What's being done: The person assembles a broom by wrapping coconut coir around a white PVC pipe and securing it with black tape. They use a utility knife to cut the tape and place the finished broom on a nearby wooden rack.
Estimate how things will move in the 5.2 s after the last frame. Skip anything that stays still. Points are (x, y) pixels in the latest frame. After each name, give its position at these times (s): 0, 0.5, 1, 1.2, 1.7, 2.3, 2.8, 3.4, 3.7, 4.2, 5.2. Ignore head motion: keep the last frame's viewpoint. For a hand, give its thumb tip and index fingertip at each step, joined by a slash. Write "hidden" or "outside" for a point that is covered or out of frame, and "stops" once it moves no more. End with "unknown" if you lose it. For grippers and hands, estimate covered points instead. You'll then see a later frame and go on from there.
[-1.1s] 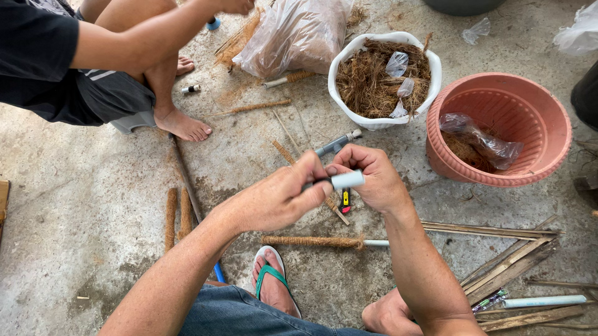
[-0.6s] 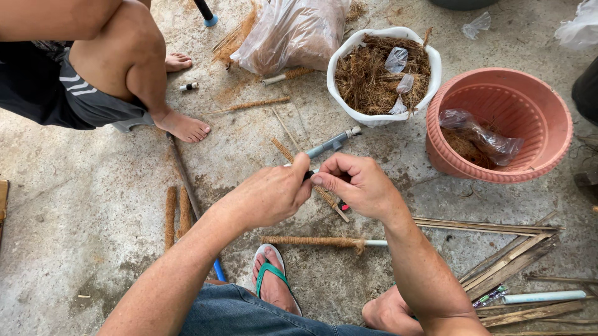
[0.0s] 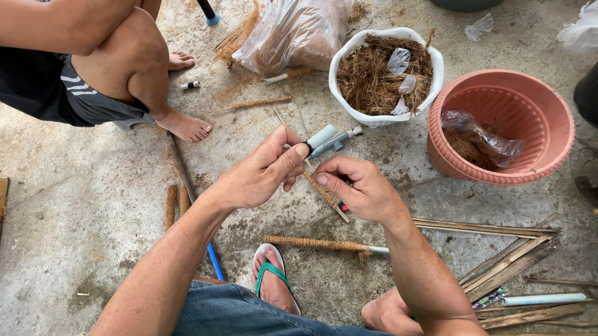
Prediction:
short pale PVC pipe spool with black thread: (316, 141) (333, 184) (313, 163) (317, 146) (314, 152) (326, 180) (328, 200) (304, 149) (305, 175) (304, 155) (324, 155)
coir-wrapped white PVC pole: (323, 244) (323, 244) (323, 244) (323, 244) (323, 244) (341, 232) (341, 228) (326, 220) (330, 221) (335, 189) (323, 150)
left hand: (302, 149)/(300, 157) (319, 182)/(314, 180) (306, 164)/(292, 160) (304, 146)/(296, 152) (305, 148)/(293, 154) (310, 159)/(302, 173) (311, 175)/(301, 182) (297, 142)/(288, 151) (302, 161)/(289, 165) (296, 145)/(284, 151) (307, 145)/(303, 159)

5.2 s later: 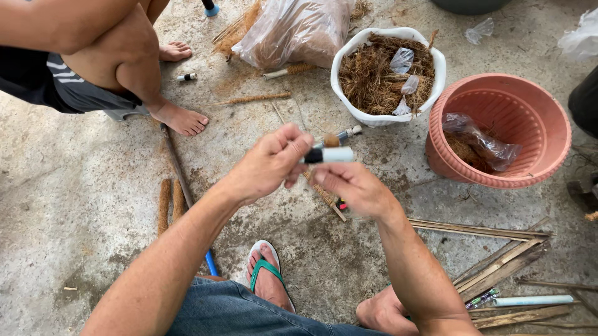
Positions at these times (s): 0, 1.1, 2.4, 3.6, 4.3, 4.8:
short pale PVC pipe spool with black thread: (328, 155) (316, 181) (345, 151) (345, 153) (360, 152) (372, 176)
coir-wrapped white PVC pole: (332, 149) (327, 168) (330, 127) (363, 140) (341, 149) (326, 165)
left hand: (311, 144)/(306, 158) (311, 167)/(299, 173) (332, 169)/(320, 162) (331, 167)/(319, 165) (288, 154)/(281, 150) (297, 176)/(291, 167)
right hand: (323, 180)/(314, 185) (323, 172)/(319, 170) (348, 153)/(359, 145) (344, 157)/(353, 152) (356, 150)/(368, 145) (365, 175)/(373, 174)

